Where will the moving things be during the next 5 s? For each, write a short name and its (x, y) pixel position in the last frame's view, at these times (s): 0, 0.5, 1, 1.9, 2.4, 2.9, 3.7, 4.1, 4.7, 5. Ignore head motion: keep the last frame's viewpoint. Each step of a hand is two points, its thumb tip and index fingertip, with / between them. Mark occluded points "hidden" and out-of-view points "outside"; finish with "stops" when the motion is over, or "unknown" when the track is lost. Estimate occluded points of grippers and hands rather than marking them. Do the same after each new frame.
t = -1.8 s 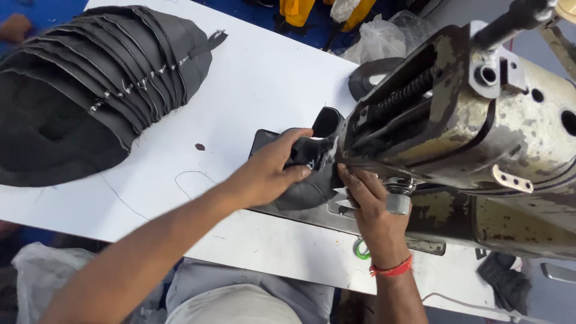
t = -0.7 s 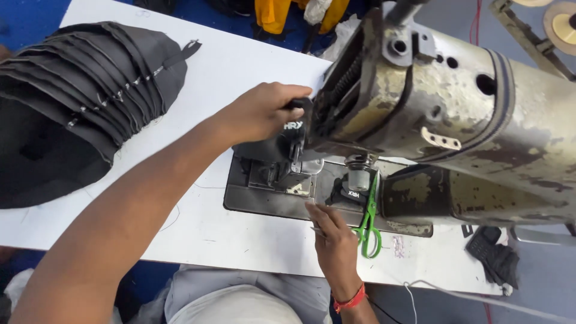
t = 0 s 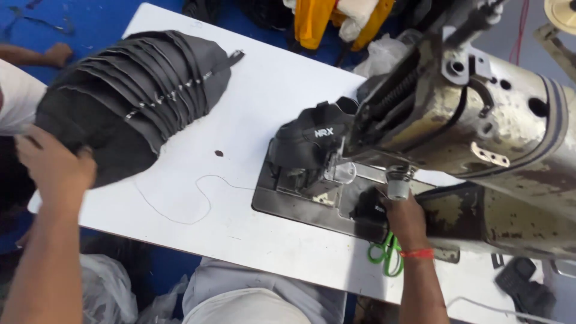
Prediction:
black shoe upper: (97, 140) (91, 144) (148, 177) (316, 274) (331, 259) (346, 247) (342, 250) (331, 251) (331, 249) (329, 247)
black HRX logo patch: hidden (379, 209) (351, 241) (382, 280) (394, 257) (336, 267) (332, 265) (329, 259) (325, 256) (323, 255)
green-handled thread snips: hidden hidden (379, 255) (409, 282) (432, 290) (376, 288) (369, 284) (379, 250) (378, 242) (378, 241)
left hand: (80, 150)/(25, 131) (62, 162)/(23, 157) unknown
right hand: (384, 196)/(381, 182) (395, 202)/(402, 202) (358, 246)/(356, 245) (373, 301)/(375, 289) (390, 265)/(388, 253) (346, 275)/(356, 265) (344, 270)/(355, 266) (341, 257)/(357, 216) (331, 256)/(358, 227) (330, 257)/(358, 229)

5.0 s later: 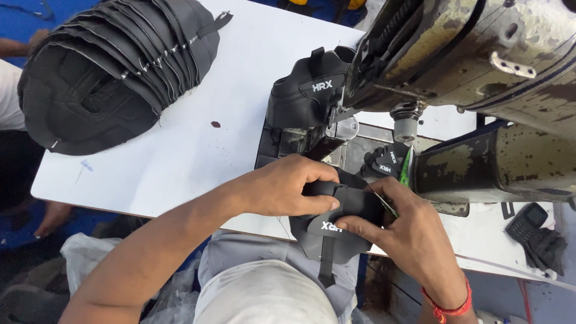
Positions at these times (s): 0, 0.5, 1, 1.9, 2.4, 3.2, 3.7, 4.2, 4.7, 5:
black shoe upper: (337, 216) (336, 217) (336, 218) (330, 221) (328, 223) (328, 186) (325, 159) (326, 152) (327, 142) (331, 138)
black HRX logo patch: (331, 224) (331, 223) (332, 224) (327, 229) (325, 234) (325, 191) (324, 164) (323, 156) (321, 138) (322, 138)
green-handled thread snips: (388, 206) (387, 206) (388, 206) (378, 212) (377, 217) (374, 171) (376, 141) hidden hidden hidden
left hand: (334, 208)/(327, 200) (331, 204)/(325, 198) (333, 205)/(328, 199) (325, 210)/(318, 205) (324, 213)/(314, 211) (322, 166)/(316, 168) (322, 140)/(320, 144) (313, 143)/(322, 140) (313, 109)/(313, 102) (311, 141)/(309, 120)
right hand: (338, 225)/(367, 196) (337, 223)/(368, 193) (342, 225)/(372, 197) (344, 232)/(371, 198) (342, 237)/(371, 199) (340, 191)/(367, 154) (343, 166)/(355, 134) (338, 154)/(351, 123) (336, 144)/(350, 119) (339, 146)/(350, 129)

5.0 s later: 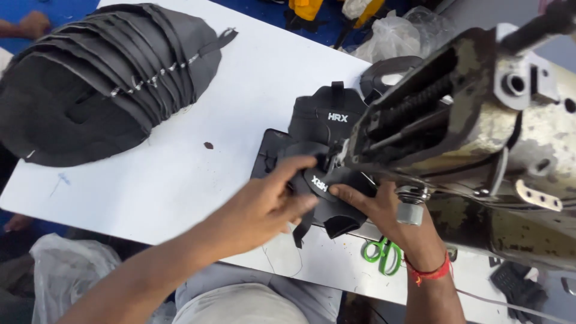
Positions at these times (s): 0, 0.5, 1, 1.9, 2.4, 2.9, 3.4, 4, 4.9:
black shoe upper: (324, 114) (324, 114) (324, 114) (324, 114) (324, 114) (324, 114) (324, 114) (285, 108) (293, 63)
black shoe upper: (328, 189) (325, 193) (317, 194) (320, 170) (316, 161) (325, 168) (303, 193) (303, 193) (300, 202)
black HRX logo patch: (320, 182) (316, 186) (318, 164) (320, 151) (323, 151) (329, 139) (315, 165) (315, 165) (318, 172)
green-handled thread snips: hidden (373, 189) (362, 199) hidden hidden hidden hidden (388, 229) (389, 215)
left hand: (307, 192)/(307, 164) (317, 195)/(311, 164) (317, 173)/(324, 138) (323, 165)/(313, 137) (323, 163)/(308, 134) (324, 147)/(327, 117) (269, 187)/(273, 170) (280, 127)/(269, 114) (249, 116)/(234, 99)
right hand: (336, 195)/(349, 175) (349, 190)/(351, 175) (346, 190)/(356, 190) (379, 162)/(363, 143) (365, 162)/(358, 149) (376, 171)/(363, 150) (446, 194)/(438, 190) (386, 240)/(395, 234) (294, 152)/(317, 152)

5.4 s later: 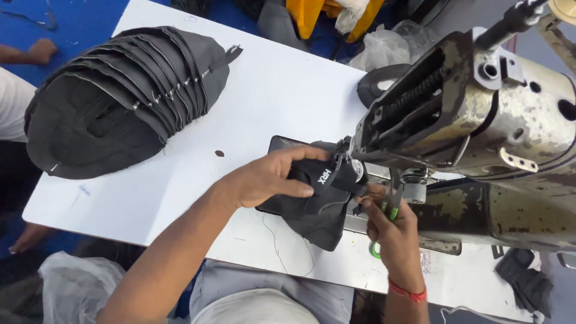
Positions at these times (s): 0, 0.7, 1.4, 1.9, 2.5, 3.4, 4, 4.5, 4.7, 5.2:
black shoe upper: (317, 200) (320, 200) (326, 202) (323, 202) (322, 198) (322, 195) (322, 197) (315, 196) (321, 193) (323, 184)
black HRX logo patch: (324, 176) (325, 184) (323, 181) (328, 181) (329, 182) (328, 179) (328, 183) (324, 180) (326, 176) (330, 164)
green-handled thread snips: (391, 202) (385, 195) (369, 189) (372, 190) (373, 188) (384, 214) (384, 187) (376, 192) (381, 183) (385, 178)
left hand: (312, 194)/(331, 157) (314, 193)/(321, 168) (322, 174)/(321, 170) (323, 183)/(320, 171) (321, 183)/(313, 155) (325, 184)/(323, 182) (321, 182)/(325, 180) (317, 180)/(324, 175) (322, 176)/(324, 172) (327, 168)/(328, 159)
right hand: (371, 202)/(369, 189) (362, 190)/(356, 184) (341, 192)/(354, 193) (347, 188)/(348, 180) (348, 188)/(346, 180) (382, 179)/(374, 175) (353, 185)/(355, 171) (347, 186)/(353, 175) (353, 180)/(353, 173) (366, 182)/(355, 157)

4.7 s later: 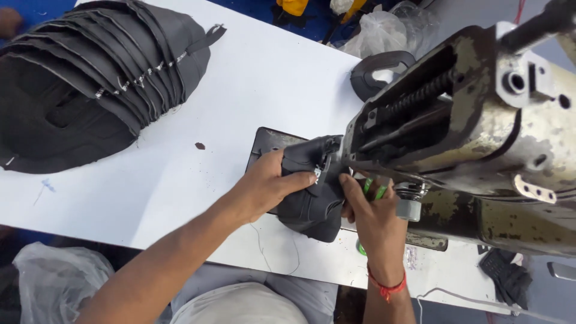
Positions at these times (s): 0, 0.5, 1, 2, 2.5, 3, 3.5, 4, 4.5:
black shoe upper: (311, 191) (315, 182) (309, 177) (311, 167) (313, 154) (314, 159) (322, 179) (312, 187) (313, 182)
black HRX logo patch: (318, 175) (322, 162) (320, 164) (321, 157) (322, 139) (322, 145) (309, 168) (311, 170) (312, 172)
green-handled thread snips: (375, 186) (380, 180) (332, 242) (319, 243) (340, 217) (343, 228) (339, 219) (335, 211) (342, 203)
left hand: (313, 178)/(315, 172) (318, 170)/(320, 158) (314, 179)/(320, 156) (316, 176)/(321, 136) (316, 162)/(313, 119) (307, 138)/(291, 162) (303, 176)/(303, 165) (310, 182)/(308, 143) (314, 187)/(323, 150)
right hand: (346, 182)/(346, 174) (359, 183)/(349, 157) (318, 229)/(325, 202) (315, 231)/(320, 198) (340, 212)/(334, 180) (334, 212)/(335, 186) (344, 212)/(335, 186) (352, 207)/(339, 181) (355, 192)/(342, 172)

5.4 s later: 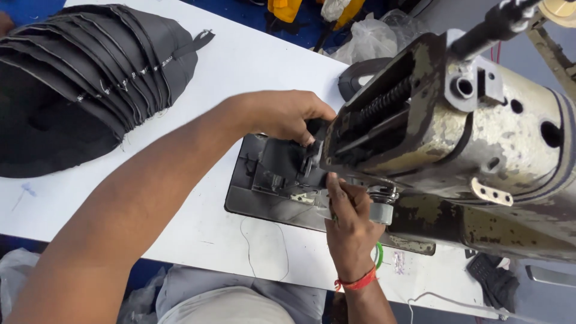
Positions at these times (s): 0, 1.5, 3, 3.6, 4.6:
black shoe upper: (43, 124) (57, 155) (213, 271) (325, 286) (328, 275)
black HRX logo patch: hidden (354, 212) (283, 322) (384, 280) (321, 284)
green-handled thread snips: (329, 212) (381, 216) (323, 302) (429, 283) (364, 297)
left hand: (314, 147)/(333, 141) (9, 162)/outside outside/(228, 312) (298, 305)/(296, 262) (321, 276)/(319, 260)
right hand: (337, 198)/(330, 176) (365, 204)/(374, 205) (296, 314)/(300, 312) (390, 281)/(390, 274) (334, 281)/(336, 285)

